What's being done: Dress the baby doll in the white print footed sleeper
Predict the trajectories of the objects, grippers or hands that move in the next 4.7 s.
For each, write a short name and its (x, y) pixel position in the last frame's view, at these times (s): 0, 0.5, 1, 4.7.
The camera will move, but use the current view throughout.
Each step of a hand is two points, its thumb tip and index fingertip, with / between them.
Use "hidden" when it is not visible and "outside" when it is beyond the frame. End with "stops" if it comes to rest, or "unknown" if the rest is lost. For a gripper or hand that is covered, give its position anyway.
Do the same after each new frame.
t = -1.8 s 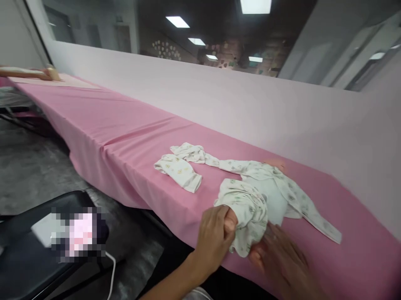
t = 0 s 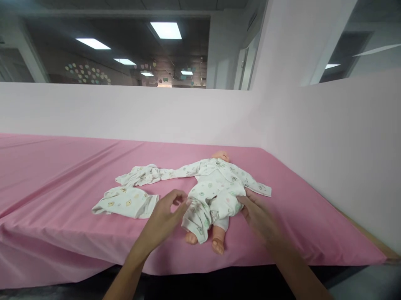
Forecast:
white baby pants with green print: (213, 207) (229, 209) (232, 210) (233, 230)
left hand: (190, 198)/(190, 200) (226, 198)/(216, 199) (225, 195)/(221, 191) (236, 219)/(235, 221)
right hand: (236, 192)/(231, 183) (248, 184)/(241, 180) (241, 187)/(237, 180) (241, 212)/(237, 211)

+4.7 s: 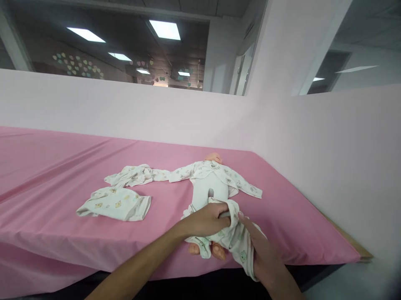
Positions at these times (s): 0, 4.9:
baby doll in white print top: (211, 183) (219, 181)
left hand: (229, 221)/(229, 223) (238, 228)/(244, 216)

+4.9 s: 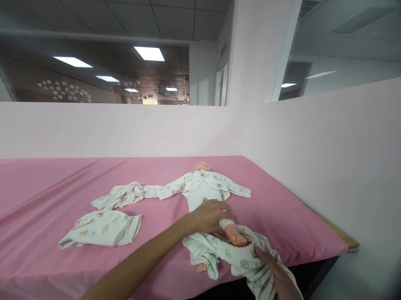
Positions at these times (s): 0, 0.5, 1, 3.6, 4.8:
white baby pants with green print: hidden hidden (231, 247) (212, 226) (211, 223)
left hand: (228, 235)/(233, 222) (227, 234)/(232, 226) (238, 256)/(242, 230) (194, 190)/(192, 191) (186, 197)/(183, 202)

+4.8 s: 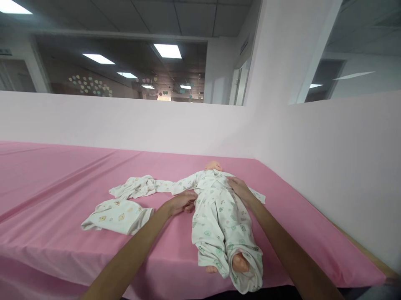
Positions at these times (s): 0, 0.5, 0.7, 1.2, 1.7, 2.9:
white baby pants with green print: (222, 227) (223, 232) (222, 231) (220, 228) (220, 226) (213, 221)
left hand: (199, 197)/(195, 201) (200, 204)/(196, 201) (199, 193)/(196, 193) (202, 193)/(193, 195) (199, 192)/(189, 196) (193, 180)/(196, 183)
right hand: (225, 178)/(225, 177) (210, 185)/(211, 180) (201, 187)/(204, 187) (200, 181)/(207, 186) (212, 178)/(217, 184) (216, 182)/(219, 182)

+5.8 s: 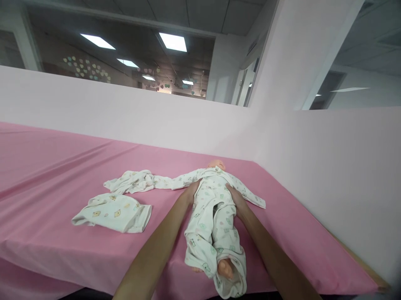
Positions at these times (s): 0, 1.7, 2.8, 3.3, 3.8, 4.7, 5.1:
white baby pants with green print: (214, 223) (210, 226) (210, 232) (213, 232) (212, 231) (214, 237) (214, 237)
left hand: (208, 177)/(212, 181) (201, 172)/(212, 180) (205, 174)/(211, 181) (205, 174)/(213, 182) (205, 179)/(204, 183) (199, 180)/(200, 183) (190, 192)/(193, 191)
right hand: (225, 183)/(222, 183) (227, 199)/(226, 199) (230, 190)/(231, 193) (229, 184)/(231, 184) unknown

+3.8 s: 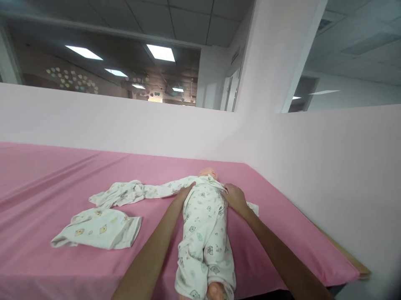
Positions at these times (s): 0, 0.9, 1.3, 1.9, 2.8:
left hand: (196, 184)/(195, 188) (189, 185)/(190, 189) (180, 199)/(184, 197) (179, 197)/(183, 197) (211, 201)/(209, 188)

